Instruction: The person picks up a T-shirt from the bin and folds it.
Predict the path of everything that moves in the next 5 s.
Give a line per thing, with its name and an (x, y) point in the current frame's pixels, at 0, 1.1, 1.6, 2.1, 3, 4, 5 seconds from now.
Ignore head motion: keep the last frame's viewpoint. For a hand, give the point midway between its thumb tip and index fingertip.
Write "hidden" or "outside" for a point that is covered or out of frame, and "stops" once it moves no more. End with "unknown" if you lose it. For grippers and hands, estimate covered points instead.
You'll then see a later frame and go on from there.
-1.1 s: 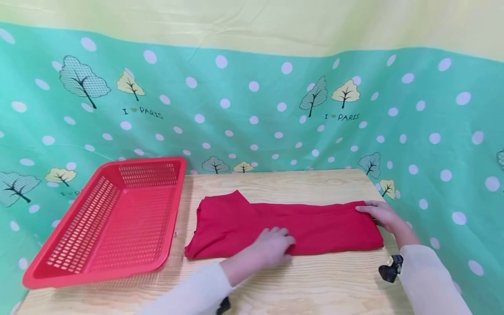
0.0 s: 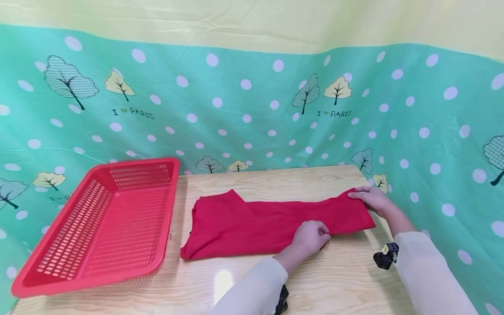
red T-shirt: (274, 226) (248, 225) (238, 221) (248, 224) (251, 225) (272, 218) (258, 220)
left hand: (328, 239) (305, 249) (260, 236) (249, 248) (250, 232) (250, 236) (252, 204)
right hand: (350, 193) (273, 189) (250, 207) (274, 203) (296, 216) (312, 190) (269, 176)

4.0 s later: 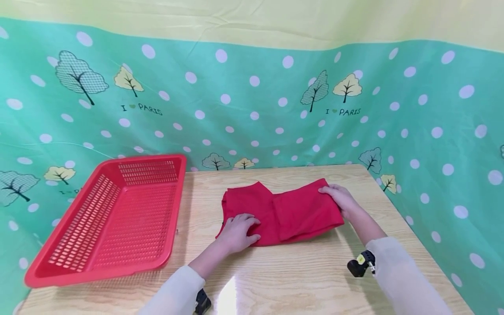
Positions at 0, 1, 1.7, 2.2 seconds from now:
red T-shirt: (278, 216) (264, 218) (247, 217) hidden
left hand: (256, 234) (259, 202) (233, 204) unknown
right hand: (319, 189) (276, 174) (242, 187) unknown

